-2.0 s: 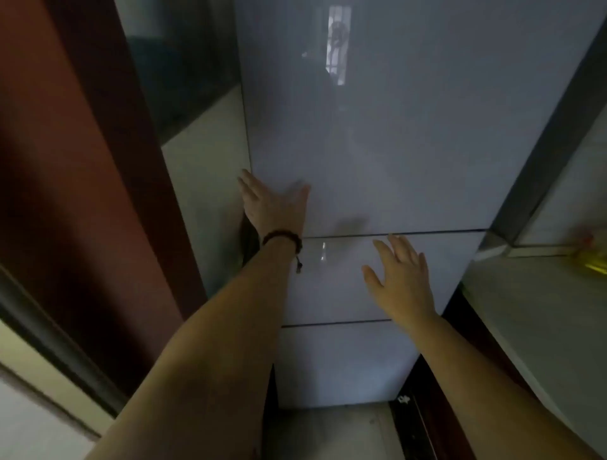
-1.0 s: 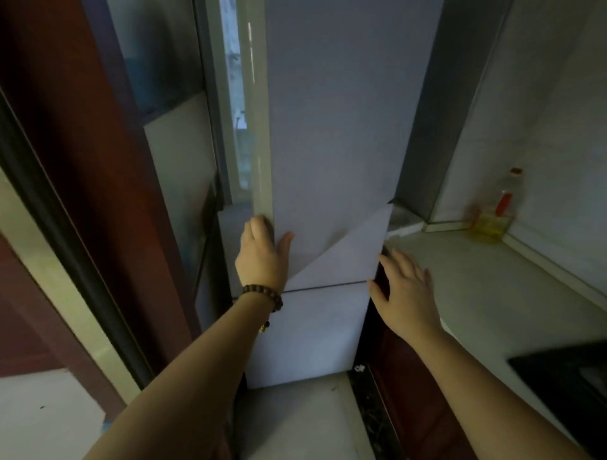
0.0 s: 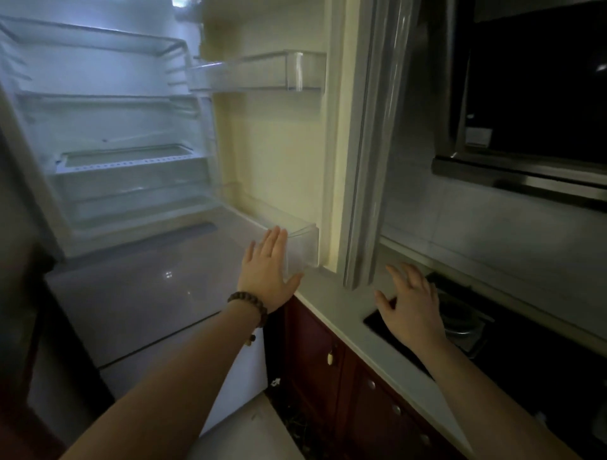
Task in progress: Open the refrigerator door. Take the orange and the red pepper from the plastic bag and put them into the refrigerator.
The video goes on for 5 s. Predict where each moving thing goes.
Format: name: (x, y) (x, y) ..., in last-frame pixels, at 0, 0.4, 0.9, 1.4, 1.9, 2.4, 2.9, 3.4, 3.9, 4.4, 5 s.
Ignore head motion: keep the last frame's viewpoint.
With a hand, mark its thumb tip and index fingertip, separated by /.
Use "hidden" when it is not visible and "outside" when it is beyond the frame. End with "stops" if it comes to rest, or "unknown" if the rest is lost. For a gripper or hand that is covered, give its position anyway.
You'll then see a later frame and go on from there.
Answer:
upper refrigerator door: (294, 133) (303, 127) (327, 131) stops
left hand: (301, 269)/(281, 227) (351, 244)/(343, 209) (351, 249)/(345, 208) (481, 285)/(477, 239) outside unknown
right hand: (377, 289)/(386, 263) (413, 276)/(425, 255) (414, 270)/(426, 251) (516, 314)/(548, 291) unknown

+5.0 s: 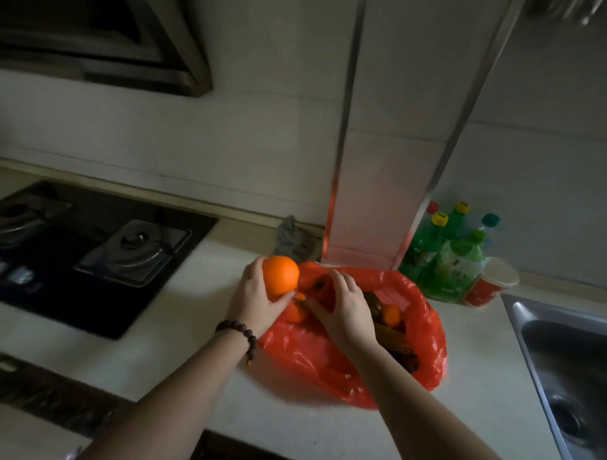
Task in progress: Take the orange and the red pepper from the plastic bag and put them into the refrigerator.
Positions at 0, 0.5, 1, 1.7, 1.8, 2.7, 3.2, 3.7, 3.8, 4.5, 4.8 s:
large orange: (279, 276) (29, 281) outside hidden hidden hidden hidden hidden hidden hidden hidden
red bell pepper: (322, 288) (120, 270) outside outside outside outside outside outside outside outside outside
left hand: (293, 293)/(264, 256) (69, 289)/outside outside unknown
right hand: (309, 296)/(330, 266) (96, 284)/(116, 240) outside outside outside outside outside outside outside outside outside

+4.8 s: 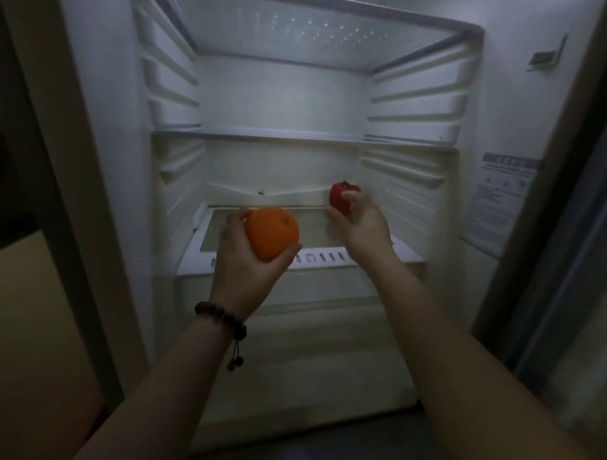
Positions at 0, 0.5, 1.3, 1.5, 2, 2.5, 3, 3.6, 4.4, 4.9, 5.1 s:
large orange: (271, 233) (263, 267) (253, 317) (280, 332) (339, 289) (362, 316) (377, 294) stops
clear crisper drawer: (303, 327) (303, 327) (316, 338) (325, 356) (321, 368) stops
left hand: (300, 248)/(259, 211) (293, 279)/(246, 239) (288, 334)/(234, 281) (315, 350)/(262, 297) (365, 304)/(324, 256) (367, 324)/(358, 294) (379, 305)/(360, 282) (387, 299)/(348, 291) outside/(360, 405) outside unknown
right hand: (324, 207)/(339, 193) (360, 287)/(339, 319) (379, 329)/(354, 348) (396, 353)/(369, 377) (402, 392)/(419, 358) (388, 371)/(411, 330) (401, 358)/(413, 328) (392, 370)/(414, 324) outside/(471, 371) outside unknown

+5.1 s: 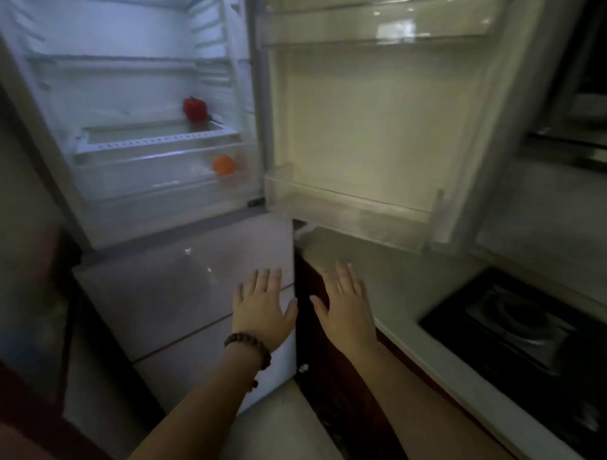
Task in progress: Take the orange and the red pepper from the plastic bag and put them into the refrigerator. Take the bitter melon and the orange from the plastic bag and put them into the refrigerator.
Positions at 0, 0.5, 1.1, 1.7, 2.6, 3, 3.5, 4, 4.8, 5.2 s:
left hand: (295, 293)/(275, 261) (590, 448)/(562, 378) unknown
right hand: (314, 293)/(322, 271) outside unknown

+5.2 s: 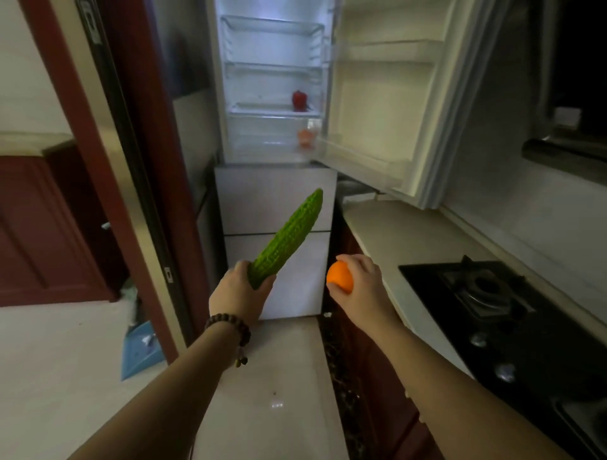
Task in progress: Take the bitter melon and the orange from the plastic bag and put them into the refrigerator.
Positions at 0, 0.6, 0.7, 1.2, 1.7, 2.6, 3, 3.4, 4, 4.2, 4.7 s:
green bitter melon: (285, 240) (272, 144) (269, 136) (250, 98) (251, 86) (249, 97) (244, 102) stops
orange: (340, 277) (310, 168) (306, 159) (288, 123) (288, 105) (285, 107) (283, 115) (283, 134) (290, 138) stops
left hand: (273, 272)/(255, 268) (267, 160)/(254, 162) (264, 151)/(254, 153) (249, 108)/(242, 103) (250, 93)/(247, 88) (254, 103)/(249, 93) (264, 103)/(260, 101) (265, 108)/(260, 116) stops
right hand: (329, 283)/(337, 255) (303, 171)/(307, 156) (299, 161)/(303, 147) (279, 123)/(284, 109) (279, 103)/(283, 91) (277, 103)/(279, 92) (276, 105)/(276, 98) (278, 127)/(274, 121) (284, 135)/(279, 123) (280, 132)/(275, 121) (275, 113)/(276, 109)

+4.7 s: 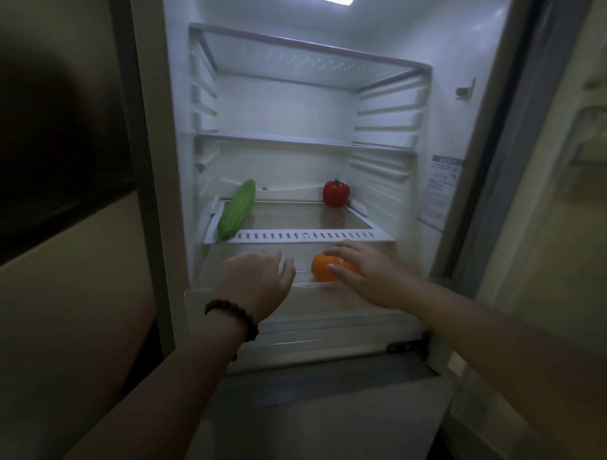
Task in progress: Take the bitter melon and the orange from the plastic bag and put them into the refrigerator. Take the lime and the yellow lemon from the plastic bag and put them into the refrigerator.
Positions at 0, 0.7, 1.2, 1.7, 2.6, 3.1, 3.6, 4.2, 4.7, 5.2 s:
left hand: (290, 253)/(275, 265) outside/(583, 408) unknown
right hand: (327, 264)/(322, 247) outside unknown

